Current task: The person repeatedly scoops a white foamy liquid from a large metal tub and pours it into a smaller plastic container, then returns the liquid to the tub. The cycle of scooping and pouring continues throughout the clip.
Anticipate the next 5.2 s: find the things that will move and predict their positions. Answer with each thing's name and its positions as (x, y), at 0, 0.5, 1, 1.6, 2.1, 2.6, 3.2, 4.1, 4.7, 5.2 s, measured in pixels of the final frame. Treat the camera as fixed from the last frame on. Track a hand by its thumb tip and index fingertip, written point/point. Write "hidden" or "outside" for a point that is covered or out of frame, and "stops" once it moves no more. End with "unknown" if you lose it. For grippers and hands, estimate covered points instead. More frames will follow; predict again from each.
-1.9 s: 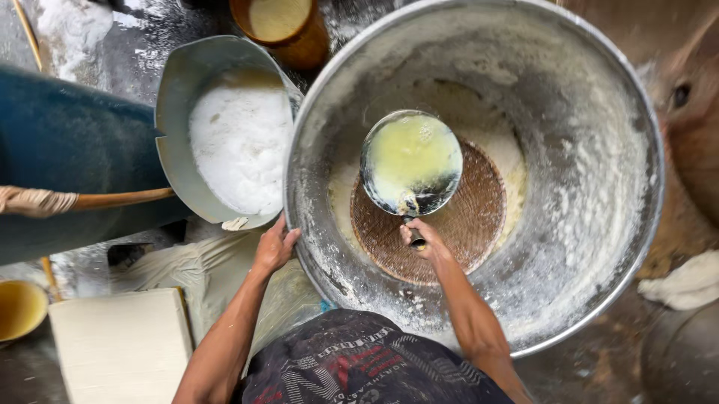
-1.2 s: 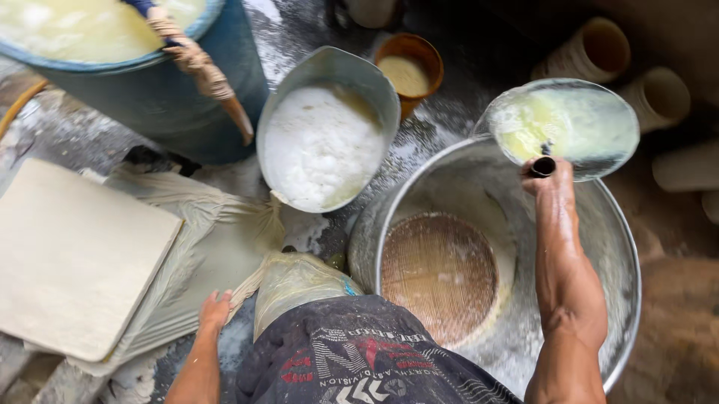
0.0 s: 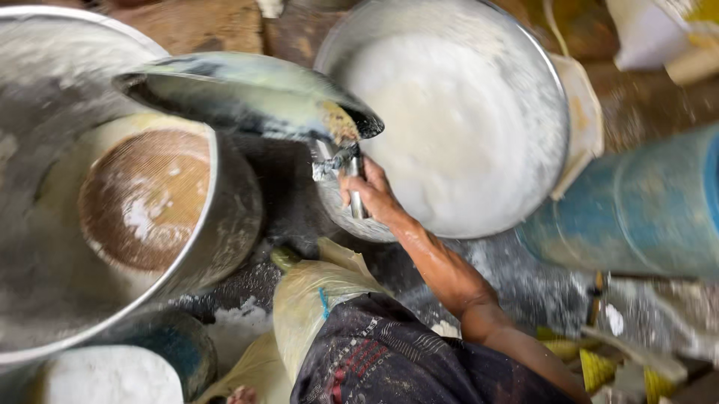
shallow metal scoop with handle: (253, 99) (474, 100) (474, 65) (370, 86) (372, 136) (432, 111) (425, 94) (376, 154) (427, 95) (421, 94)
left hand: (240, 361)/(240, 361) (312, 340)/(313, 340) (415, 327)/(413, 329) (458, 277)/(441, 277) unknown
right hand: (347, 182)/(345, 170) (498, 160)/(529, 132) (493, 96)/(496, 87) (395, 96)/(392, 80) (398, 136)/(383, 113) (460, 106)/(443, 83) (450, 115)/(455, 114) (393, 150)/(370, 131) (451, 90)/(437, 68) (453, 109)/(452, 107)

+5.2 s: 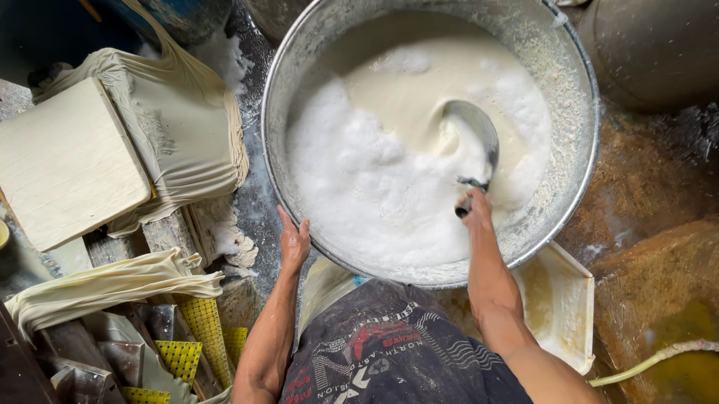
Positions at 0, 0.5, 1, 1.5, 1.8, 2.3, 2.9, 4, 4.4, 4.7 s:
shallow metal scoop with handle: (474, 135) (393, 58) (389, 109) (465, 146) (487, 168) (427, 91) (370, 94) (472, 142) (416, 56) (358, 65)
left hand: (307, 221)/(275, 204) (296, 233)/(266, 219) (296, 227)/(265, 211) (306, 215)/(275, 198) (308, 217)/(276, 199) (301, 226)/(270, 210) (296, 227)/(265, 210) (306, 216)/(273, 200) (297, 228)/(265, 211) (294, 228)/(263, 213)
right hand: (467, 182)/(470, 183) (410, 90)/(416, 80) (404, 125)/(413, 91) (481, 173)/(501, 145) (495, 213)/(509, 197) (431, 139)/(436, 137) (393, 113)/(399, 78) (470, 188)/(475, 184) (422, 105)/(431, 99) (390, 81)/(402, 58)

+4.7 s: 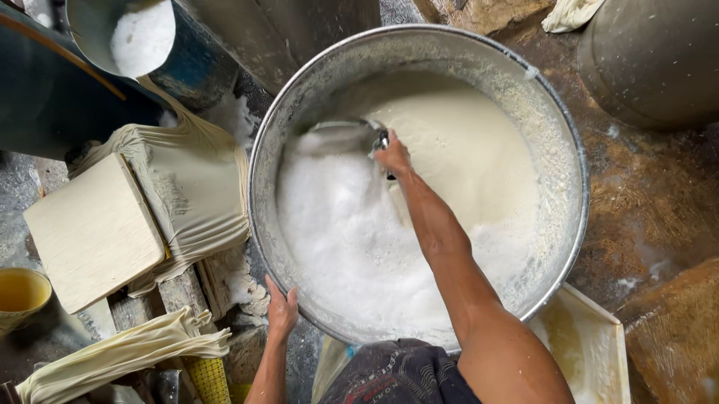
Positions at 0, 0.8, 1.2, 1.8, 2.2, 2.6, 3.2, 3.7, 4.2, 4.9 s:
shallow metal scoop with handle: (343, 135) (455, 205) (461, 245) (503, 380) outside outside outside outside (532, 299) outside
left hand: (294, 290)/(265, 276) (302, 269)/(301, 270) (308, 265)/(307, 272) (340, 333)/(355, 312) (387, 369)/(402, 349) (378, 389)/(389, 366) (402, 403)/(415, 374) (390, 276)/(393, 261) (403, 238)/(406, 236) (458, 385)/(468, 367)
right hand: (374, 147)/(384, 123) (464, 228)/(480, 199) (467, 271)/(486, 244) outside outside outside outside outside (480, 375)/(489, 372) outside

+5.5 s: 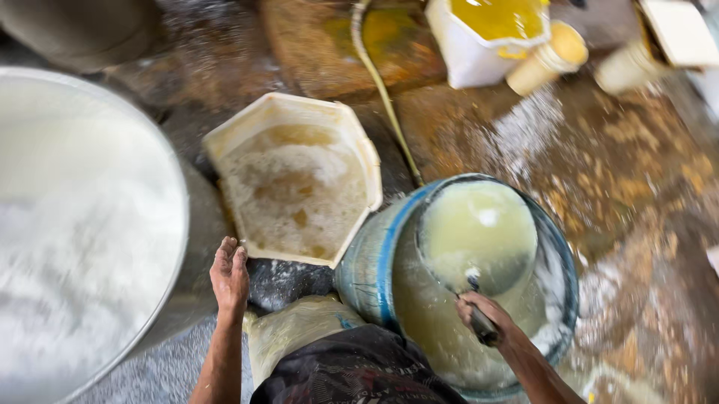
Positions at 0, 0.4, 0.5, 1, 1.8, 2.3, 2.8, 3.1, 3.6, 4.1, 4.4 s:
shallow metal scoop with handle: (476, 239) (384, 195) (343, 197) (179, 147) (543, 271) (476, 252) (382, 192) (264, 196) (132, 152) (3, 121) outside
left hand: (240, 250)/(230, 238) (184, 302)/(161, 295) (180, 310)/(159, 302) (180, 306)/(166, 294) (310, 284)/(301, 267) (301, 272)/(290, 256) (203, 336)/(187, 331) (112, 384)/(89, 396) (88, 379)/outside (111, 381)/outside (116, 392)/outside
right hand: (465, 291)/(463, 298) (405, 259)/(406, 267) (375, 255)/(377, 263) (240, 199)/(244, 202) (520, 318)/(524, 328) (463, 298)/(463, 304) (406, 250)/(406, 259) (304, 241)/(307, 251) (195, 190)/(198, 191) (62, 127)/(65, 118) outside

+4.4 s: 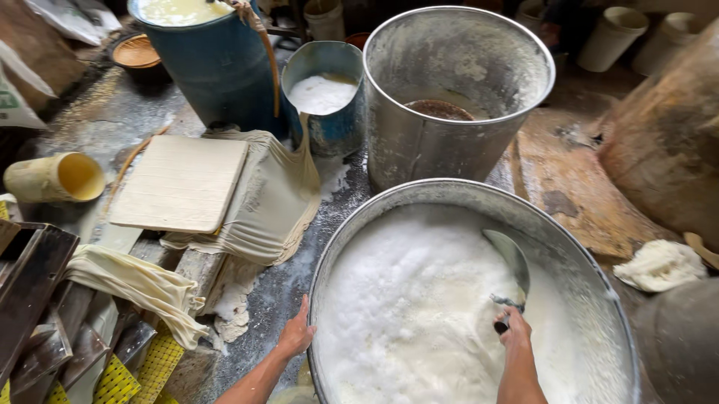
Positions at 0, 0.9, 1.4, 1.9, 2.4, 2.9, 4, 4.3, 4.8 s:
shallow metal scoop with handle: (507, 267) (443, 277) (524, 364) (510, 329) (435, 236) (434, 289) (489, 332) (474, 257) (430, 265)
left hand: (314, 328)/(302, 293) outside outside outside (313, 366)/(296, 331) (314, 340)/(292, 307) (309, 342)/(296, 308) (304, 343)/(290, 310) (303, 342)/(289, 307)
right hand: (504, 300)/(505, 305) (451, 302)/(477, 285) (509, 371)/(537, 371) (486, 333)/(486, 337) (448, 260)/(453, 257) (439, 314)/(464, 293) (471, 369)/(467, 374) (466, 293)/(471, 294) (435, 289)/(461, 271)

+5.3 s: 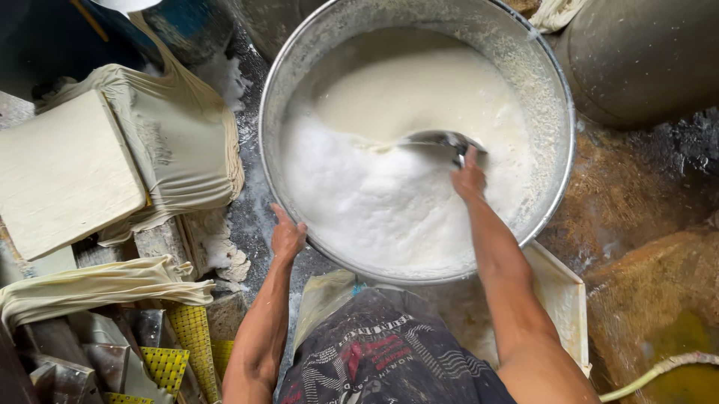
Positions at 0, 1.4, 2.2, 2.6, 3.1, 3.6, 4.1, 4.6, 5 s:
shallow metal scoop with handle: (440, 141) (359, 94) (464, 164) (466, 159) (404, 63) (375, 110) (441, 160) (439, 212) (424, 217)
left hand: (304, 224)/(267, 202) (296, 238)/(262, 220) (305, 223)/(271, 204) (304, 227)/(271, 208) (295, 234)/(263, 215) (295, 232)/(260, 214) (306, 217)/(298, 212) (316, 216)/(315, 228) (294, 220)/(298, 230)
right hand: (451, 168)/(474, 136) (380, 110)/(392, 86) (477, 190)/(492, 178) (464, 203)/(468, 205) (414, 103)/(416, 103) (389, 127)/(398, 101) (449, 178)/(464, 155) (442, 236)/(468, 214) (416, 339)/(452, 314)

